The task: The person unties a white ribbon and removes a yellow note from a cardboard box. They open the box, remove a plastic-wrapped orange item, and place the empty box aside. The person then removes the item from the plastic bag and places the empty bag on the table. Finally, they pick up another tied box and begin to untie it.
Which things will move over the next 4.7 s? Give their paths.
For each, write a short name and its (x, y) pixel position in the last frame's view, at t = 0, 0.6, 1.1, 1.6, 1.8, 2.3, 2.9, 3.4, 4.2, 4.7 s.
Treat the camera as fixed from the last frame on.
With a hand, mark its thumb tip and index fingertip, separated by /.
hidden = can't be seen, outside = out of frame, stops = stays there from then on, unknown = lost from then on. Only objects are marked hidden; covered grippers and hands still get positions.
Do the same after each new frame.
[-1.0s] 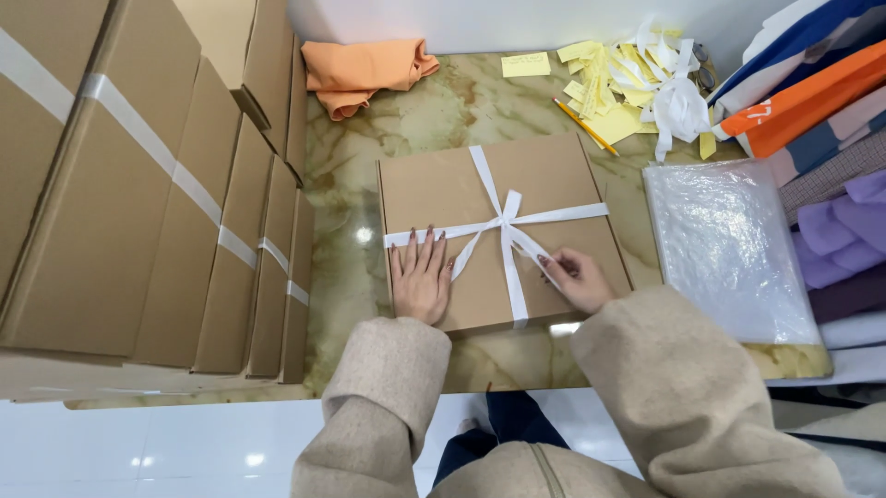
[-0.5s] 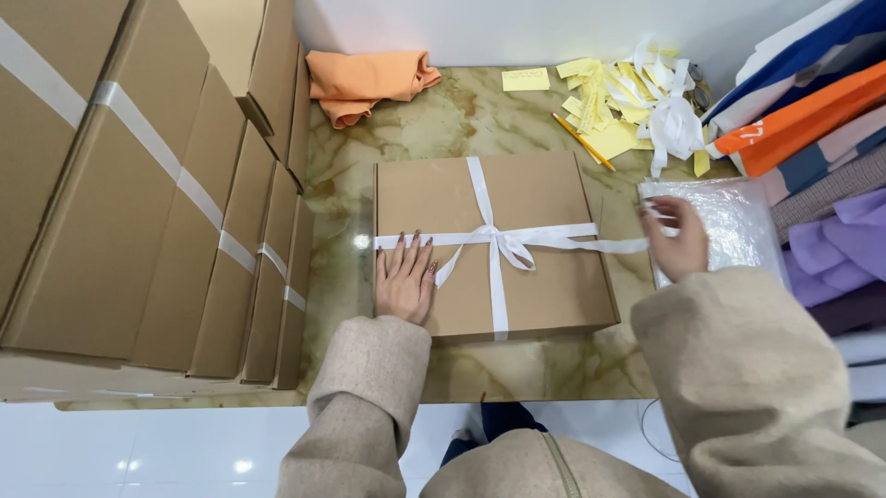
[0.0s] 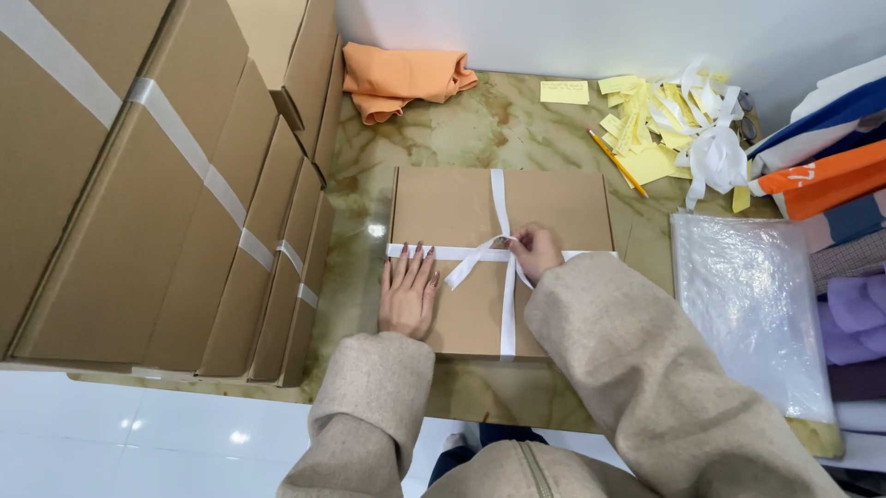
flat brown cardboard box: (501, 259) (501, 259) (501, 259) (498, 260) (514, 261) (516, 263) (554, 259) (550, 271) (448, 193) (456, 182)
long white ribbon: (507, 249) (671, 234) (571, 259) (571, 259) (571, 259) (450, 192) (652, 146) (671, 155) (607, 320) (568, 314)
left hand: (438, 280)/(436, 250) (426, 276)/(427, 247) (406, 282)/(377, 281) (419, 283)/(425, 279) (446, 282)/(437, 281) (462, 298)/(437, 286) (436, 302)/(425, 293) (413, 316)/(408, 304) (333, 274)/(337, 260) (335, 260)/(342, 245)
right hand: (507, 241)/(511, 238) (814, 194)/(799, 193) (648, 277)/(652, 268) (612, 273)/(646, 262) (541, 241)/(549, 200) (435, 188)/(439, 184) (633, 146)/(649, 139) (670, 153)/(681, 143) (619, 286)/(630, 273) (525, 340)/(557, 273)

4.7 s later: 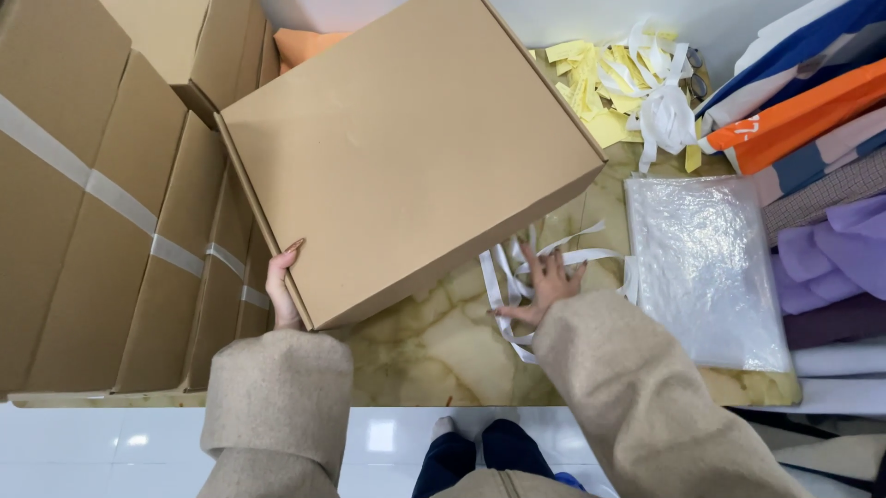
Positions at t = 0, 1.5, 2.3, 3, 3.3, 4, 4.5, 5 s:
flat brown cardboard box: (404, 159) (475, 256) stops
long white ribbon: (533, 284) (554, 278) (522, 260) (549, 288) (519, 261) (488, 276) (534, 233) (625, 151)
left hand: (289, 250)/(300, 235) (475, 300)/(414, 209) (514, 249)/(513, 209) (557, 276)/(555, 281) (498, 195)/(508, 186) (464, 151)/(476, 200) (534, 155)/(538, 175) (578, 97)/(621, 128)
right hand: (495, 314)/(522, 244) (583, 257)/(569, 234) (565, 240)/(565, 206) (606, 218)/(572, 198) (580, 245)/(578, 203) (511, 309)/(461, 338) (558, 212)/(532, 209) (597, 162)/(591, 156)

